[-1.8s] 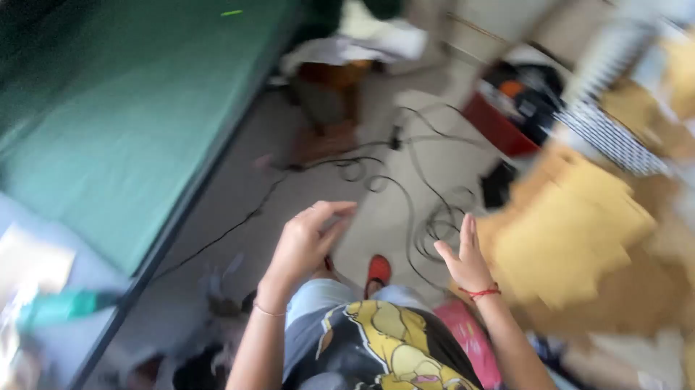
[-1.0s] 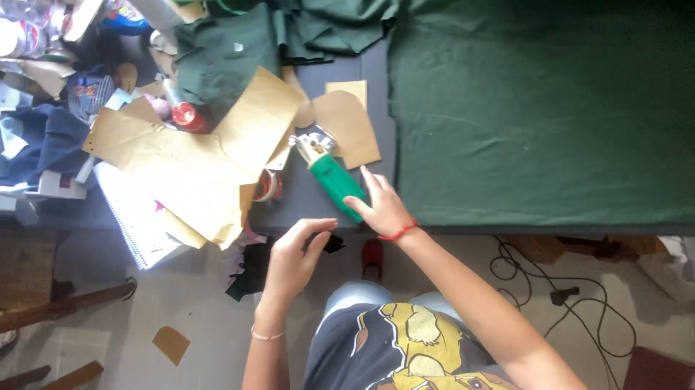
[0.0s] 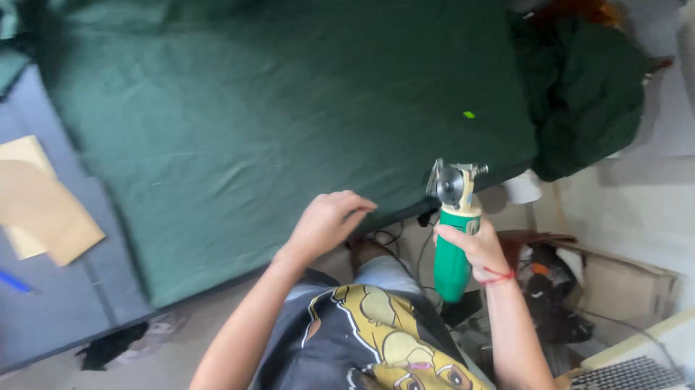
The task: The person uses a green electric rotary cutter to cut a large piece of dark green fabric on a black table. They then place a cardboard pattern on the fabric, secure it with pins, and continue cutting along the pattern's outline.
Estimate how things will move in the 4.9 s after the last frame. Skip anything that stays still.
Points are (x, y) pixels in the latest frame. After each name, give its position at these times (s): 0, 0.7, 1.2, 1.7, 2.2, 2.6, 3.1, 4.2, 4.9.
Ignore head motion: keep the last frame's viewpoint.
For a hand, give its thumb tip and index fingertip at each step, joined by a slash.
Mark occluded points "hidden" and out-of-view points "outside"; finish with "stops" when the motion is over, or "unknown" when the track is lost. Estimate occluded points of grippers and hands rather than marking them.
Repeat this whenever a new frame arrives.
green electric rotary cutter: (456, 230) (508, 226) (499, 205) (483, 157) (495, 110) (483, 95) (450, 96) (403, 100) (526, 159)
left hand: (366, 210)/(373, 207) (439, 192)/(451, 184) (434, 194)/(446, 187) (435, 191)/(447, 185) (438, 194)/(444, 192) (433, 181)/(434, 186) (347, 158)/(352, 158) (351, 161)/(351, 157) (448, 204)/(456, 191)
right hand: (432, 232)/(442, 217) (482, 225)/(500, 211) (473, 203)/(491, 192) (456, 162)/(476, 154) (483, 125)/(479, 107) (478, 115)/(476, 99) (447, 119)/(446, 101) (393, 125)/(393, 98) (540, 179)/(516, 156)

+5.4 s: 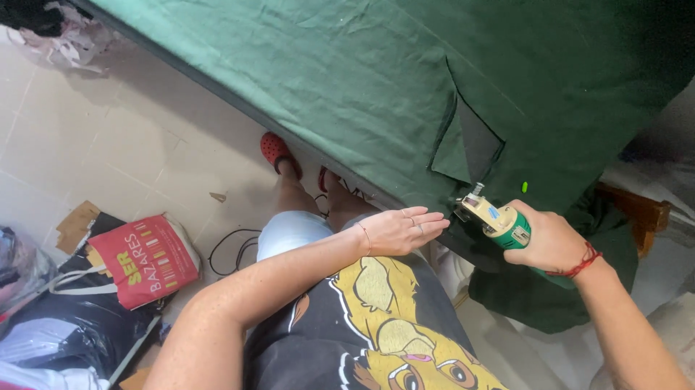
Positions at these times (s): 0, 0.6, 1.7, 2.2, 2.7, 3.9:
green electric rotary cutter: (508, 227) (480, 204) (464, 234) (441, 222) (407, 191) (332, 133)
large dark green fabric: (434, 92) (434, 92) (434, 84) (442, 77) (457, 24) (457, 24)
left hand: (416, 240)/(443, 232) (428, 242)/(448, 227) (411, 245)/(413, 248) (394, 244)/(409, 241) (358, 241)/(374, 232) (260, 136)/(266, 118)
right hand: (507, 257)/(504, 221) (486, 233)/(473, 194) (455, 267)/(460, 225) (429, 252)/(438, 211) (396, 224)/(410, 185) (312, 166)/(334, 122)

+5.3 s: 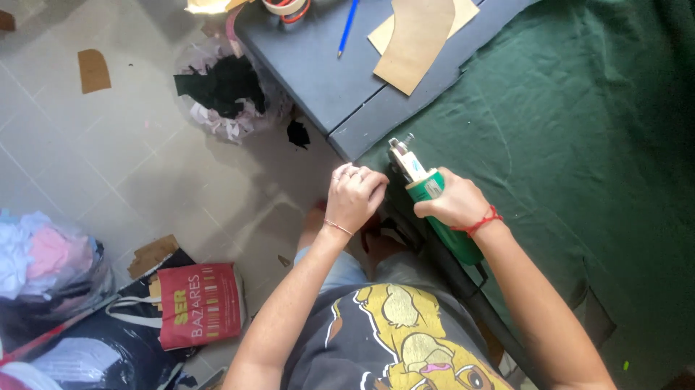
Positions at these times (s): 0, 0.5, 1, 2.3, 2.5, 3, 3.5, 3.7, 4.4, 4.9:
green electric rotary cutter: (427, 191) (396, 214) (358, 196) (399, 157) (414, 143) (449, 112) (398, 186) (412, 198) (540, 347) (637, 323)
large dark green fabric: (565, 173) (545, 196) (534, 230) (550, 199) stops
thin green fabric strip: hidden hidden (367, 155) (381, 142) (383, 139) (394, 126) (173, 49) (116, 11) hidden hidden
left hand: (384, 184)/(384, 181) (365, 158)/(353, 142) (358, 154)/(357, 138) (352, 154)/(353, 139) (350, 155)/(352, 139) (346, 156)/(346, 141) (148, 45)/(140, 45) (143, 40)/(137, 35) (456, 269)/(464, 277) (529, 314)/(547, 308)
right hand: (414, 214)/(430, 185) (372, 223)/(399, 212) (343, 173)/(368, 198) (379, 131)/(410, 163) (392, 117)/(422, 150) (422, 101)/(449, 116) (379, 180)/(396, 178) (394, 196)/(405, 197) (517, 342)/(540, 338) (630, 344)/(636, 323)

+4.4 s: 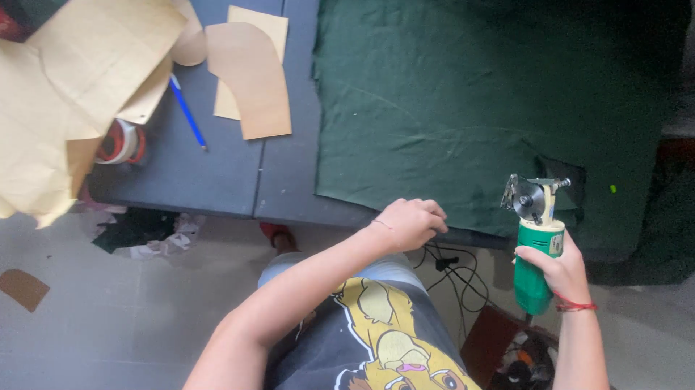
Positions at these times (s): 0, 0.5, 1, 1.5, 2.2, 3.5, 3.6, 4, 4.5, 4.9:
green electric rotary cutter: (538, 241) (594, 157) (576, 128) (548, 125) (493, 125) (367, 112) (372, 114) (390, 120) (393, 121) (409, 124)
large dark green fabric: (489, 114) (489, 114) (489, 114) (489, 114) (489, 114) (489, 114) (489, 114) (480, 70) stops
left hand: (433, 233)/(445, 232) (514, 213)/(523, 197) (514, 219)/(522, 197) (438, 165)/(449, 170) (353, 171)/(349, 160) (345, 172)/(340, 159) (342, 168)/(332, 156) (330, 161)/(312, 146) (332, 137)/(325, 137) (328, 137)/(319, 138)
right hand: (518, 251)/(533, 233) (600, 179)/(594, 156) (590, 149)/(571, 119) (565, 147)/(544, 120) (508, 147)/(491, 121) (371, 137)/(367, 100) (374, 142)/(373, 103) (396, 148)/(394, 116) (396, 151)/(396, 118) (412, 153)/(410, 119)

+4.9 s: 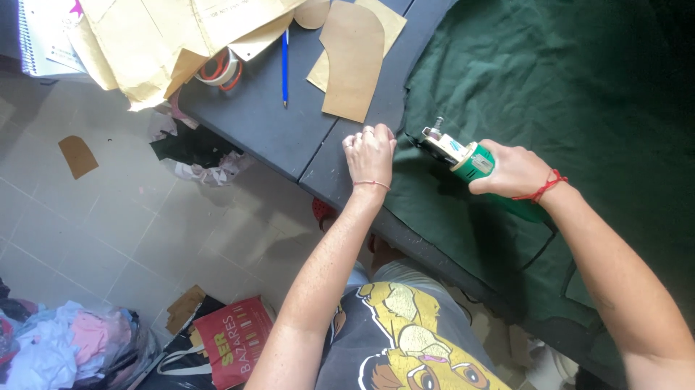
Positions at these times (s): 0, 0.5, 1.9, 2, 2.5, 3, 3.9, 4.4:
green electric rotary cutter: (474, 163) (475, 164) (458, 154) (488, 175) (573, 276) (605, 350) (655, 319) (682, 295)
small green fabric panel: hidden hidden (437, 214) (412, 209) (347, 178) (340, 175) stops
left hand: (393, 142)/(384, 139) (403, 148)/(384, 148) (369, 145)/(359, 144) (333, 148)/(325, 149) (333, 118)/(331, 122) (536, 263)/(547, 253) (607, 260)/(623, 259) (604, 261)/(620, 261)
right hand: (465, 190)/(477, 158) (466, 190)/(476, 158) (440, 181)/(457, 137) (465, 200)/(491, 158) (550, 283)/(572, 270) (587, 335)/(598, 342) (636, 299)/(645, 311) (662, 278)/(671, 288)

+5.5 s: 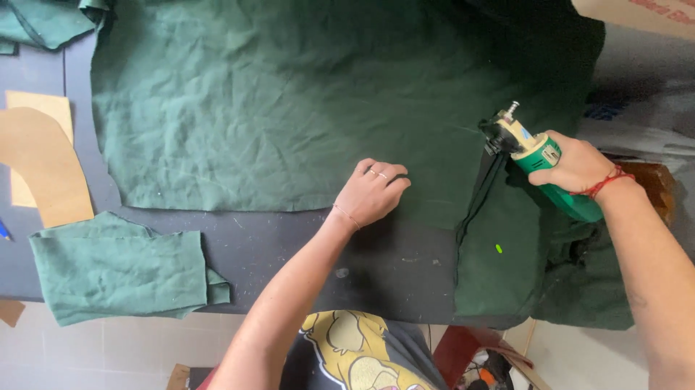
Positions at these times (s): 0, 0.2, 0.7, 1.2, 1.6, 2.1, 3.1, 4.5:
green electric rotary cutter: (538, 158) (527, 147) (488, 125) (435, 102) (379, 84) (350, 77) (271, 50) (119, 9)
left hand: (394, 180)/(404, 185) (394, 181)/(402, 184) (392, 182)/(401, 182) (374, 174)/(385, 174) (210, 128)/(226, 127) (204, 138)/(212, 138) (198, 134)/(204, 132) (193, 137)/(190, 129)
right hand: (534, 180)/(533, 153) (525, 171)/(523, 141) (490, 154)/(486, 120) (439, 131)/(435, 95) (384, 113)/(379, 76) (357, 106)/(356, 77) (279, 79)/(284, 51) (128, 59)/outside

